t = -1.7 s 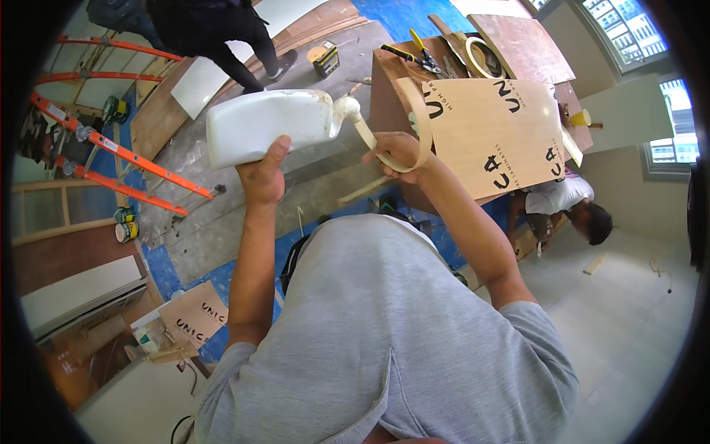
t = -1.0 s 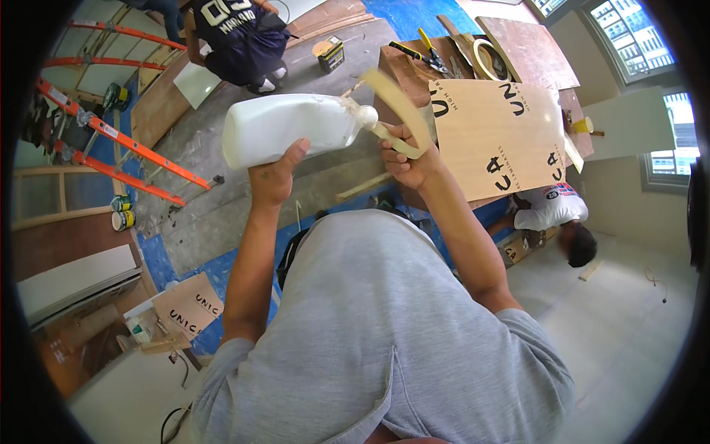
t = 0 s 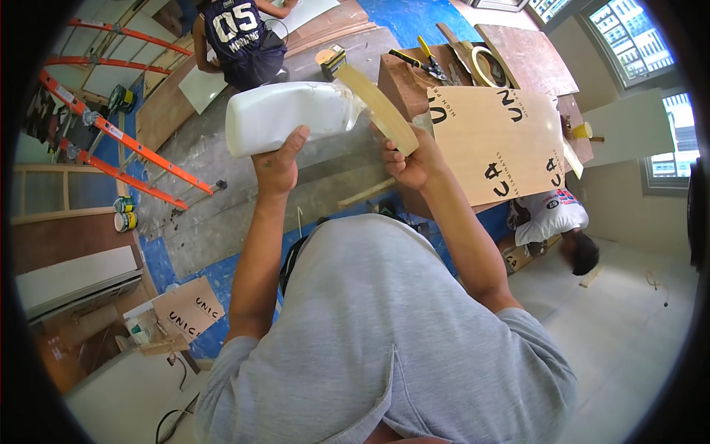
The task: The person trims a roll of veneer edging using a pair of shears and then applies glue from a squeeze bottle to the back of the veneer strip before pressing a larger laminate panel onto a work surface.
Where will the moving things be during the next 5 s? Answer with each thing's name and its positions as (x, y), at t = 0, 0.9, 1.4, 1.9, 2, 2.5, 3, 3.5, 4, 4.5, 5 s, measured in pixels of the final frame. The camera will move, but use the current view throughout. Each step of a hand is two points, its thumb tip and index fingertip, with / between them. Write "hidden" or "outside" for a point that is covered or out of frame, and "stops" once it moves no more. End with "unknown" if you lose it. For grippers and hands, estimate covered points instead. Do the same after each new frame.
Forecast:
white plastic glue bottle: (288, 115) (288, 106) (302, 109) (278, 94) (283, 98) (285, 99) (285, 94) (284, 94) (277, 98) (288, 113) (290, 113)
curled veneer edging strip: (406, 144) (424, 125) (421, 123) (426, 118) (426, 118) (422, 116) (419, 117) (418, 119) (414, 117) stops
left hand: (304, 131)/(281, 103) (302, 124)/(285, 104) (313, 124)/(295, 101) (292, 110)/(277, 92) (295, 111)/(279, 93) (296, 111)/(283, 93) (300, 109)/(287, 93) (301, 106)/(285, 91) (292, 109)/(271, 90) (301, 126)/(276, 99) (301, 123)/(282, 101)
right hand: (395, 128)/(380, 128) (398, 127)/(392, 135) (395, 124)/(391, 131) (399, 117)/(397, 125) (397, 116)/(397, 125) (395, 113)/(393, 121) (394, 115)/(392, 124) (393, 117)/(390, 124) (390, 115)/(387, 123) stops

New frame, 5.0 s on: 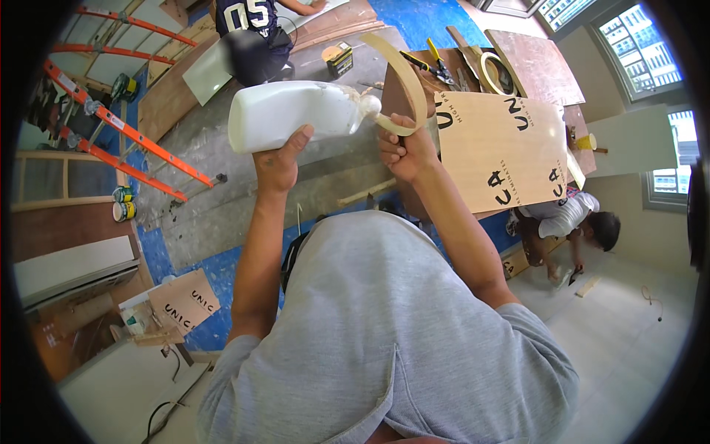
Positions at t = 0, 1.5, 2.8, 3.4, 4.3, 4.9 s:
white plastic glue bottle: (296, 113) (293, 108) (298, 108) (296, 110) (256, 107) (265, 116)
curled veneer edging strip: (419, 120) (424, 124) (430, 129) (435, 128) (406, 134) (403, 140)
left hand: (306, 124)/(288, 100) (305, 128)/(283, 98) (311, 127)/(290, 99) (306, 127)/(284, 97) (241, 120)/(250, 105) (250, 131)/(260, 116)
right hand: (394, 116)/(391, 123) (402, 111)/(386, 123) (405, 112)/(387, 122) (405, 113)/(385, 122) (406, 109)/(386, 116) (439, 117)/(429, 113)

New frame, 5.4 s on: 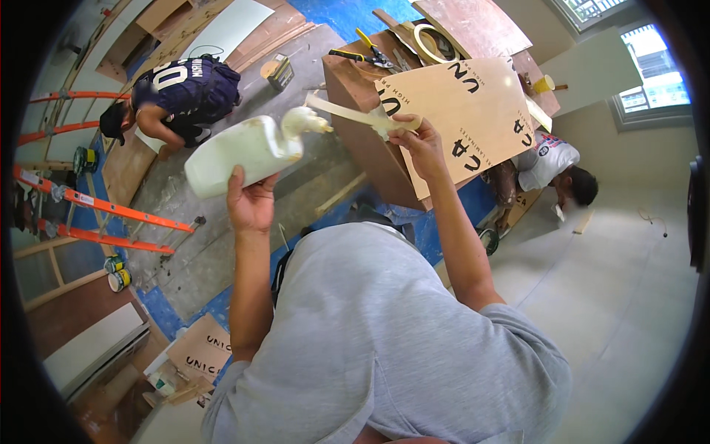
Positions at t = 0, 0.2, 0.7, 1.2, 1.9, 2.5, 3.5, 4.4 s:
white plastic glue bottle: (246, 153) (262, 148) (263, 150) (277, 153) (269, 151) (279, 154) (280, 153) (282, 142)
curled veneer edging strip: (366, 119) (376, 105) (395, 88) (351, 110) (369, 163) (369, 153) (329, 113) (334, 104)
left hand: (234, 169)/(240, 151) (250, 162)/(257, 144) (254, 166)/(259, 144) (281, 165)/(264, 141) (275, 163)/(255, 139) (289, 167)/(258, 136) (287, 165)/(265, 140) (291, 159)/(266, 131)
right hand: (400, 128)/(398, 119) (414, 124)/(404, 116) (411, 111)/(408, 99) (375, 133)/(364, 132) (372, 126)/(355, 124) (368, 143)/(354, 148) (377, 142)/(370, 156) (379, 133)/(365, 144)

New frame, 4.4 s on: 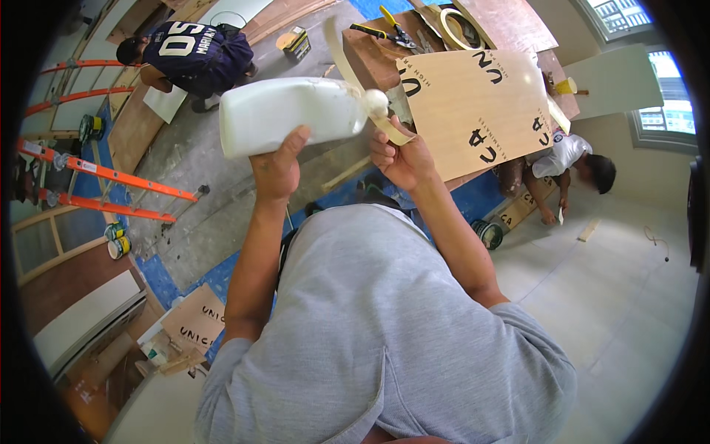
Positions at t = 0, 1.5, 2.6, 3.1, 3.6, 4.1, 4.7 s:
white plastic glue bottle: (295, 114) (281, 102) (264, 105) (263, 100) (247, 94) (249, 102) (244, 99)
curled veneer edging strip: (353, 80) (339, 78) (352, 103) (353, 103) (343, 93) stops
left hand: (303, 132)/(279, 101) (291, 116)/(266, 87) (271, 113)/(248, 90) (270, 111)/(243, 86) (259, 104)/(237, 85) (258, 117)/(232, 94) (255, 113)/(230, 92)

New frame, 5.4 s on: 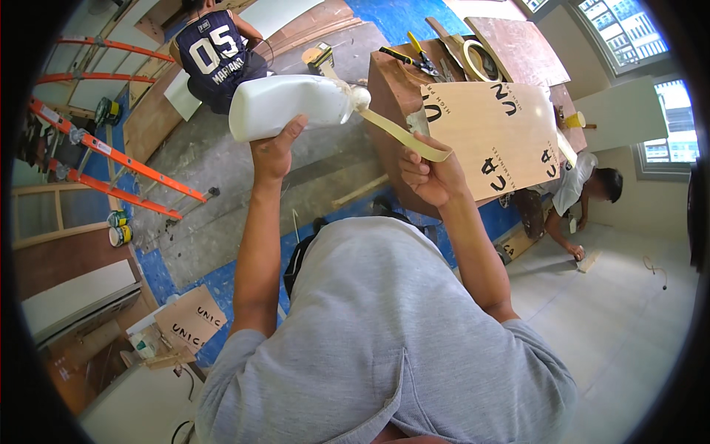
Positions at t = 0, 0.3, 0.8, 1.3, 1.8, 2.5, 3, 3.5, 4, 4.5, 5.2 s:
white plastic glue bottle: (292, 105) (294, 106) (272, 99) (262, 104) (260, 108) (269, 114) (262, 103) (256, 101) (253, 100) (258, 105) (257, 109)
curled veneer edging strip: (377, 120) (379, 122) (369, 115) (368, 117) (368, 119) (369, 116) (370, 105) (353, 135) (341, 155) (334, 145) (336, 155)
left hand: (299, 116)/(283, 94) (302, 117)/(288, 98) (271, 107)/(262, 88) (269, 111)/(247, 92) (260, 120)/(251, 98) (275, 124)/(255, 102) (259, 111)/(257, 95) (242, 121)/(259, 104) (238, 115)/(256, 95) (242, 113)/(256, 107) (242, 119)/(257, 112)
right hand: (420, 132)/(412, 142) (419, 133)/(412, 143) (418, 135)/(415, 145) (417, 129)/(414, 145) (420, 128)/(418, 144) (421, 128)/(416, 142) (422, 128)/(414, 137) (407, 152)/(404, 163) (391, 168)/(384, 177) (385, 158)/(361, 172) (338, 140)/(327, 152)

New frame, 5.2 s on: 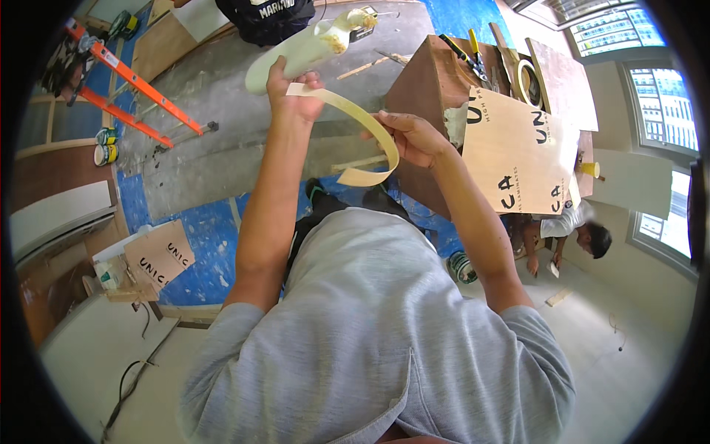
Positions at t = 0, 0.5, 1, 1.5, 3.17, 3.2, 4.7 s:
white plastic glue bottle: (302, 52) (296, 54) (287, 99) (309, 99) (296, 88) (297, 89) (293, 67)
curled veneer edging strip: (375, 127) (378, 132) (414, 134) (414, 130) (426, 125) (425, 125) (423, 119)
left hand: (281, 58)/(300, 56) (277, 60)/(296, 56) (286, 107)/(284, 95) (315, 110)/(303, 91) (307, 99)/(295, 81) (306, 99)/(293, 80) (304, 84)/(288, 62)
right hand: (384, 113)/(365, 121) (387, 125)/(374, 132) (411, 120)/(403, 125) (409, 116)/(400, 120) (416, 112)/(412, 119) (415, 112)/(411, 119) (413, 106)/(408, 111)

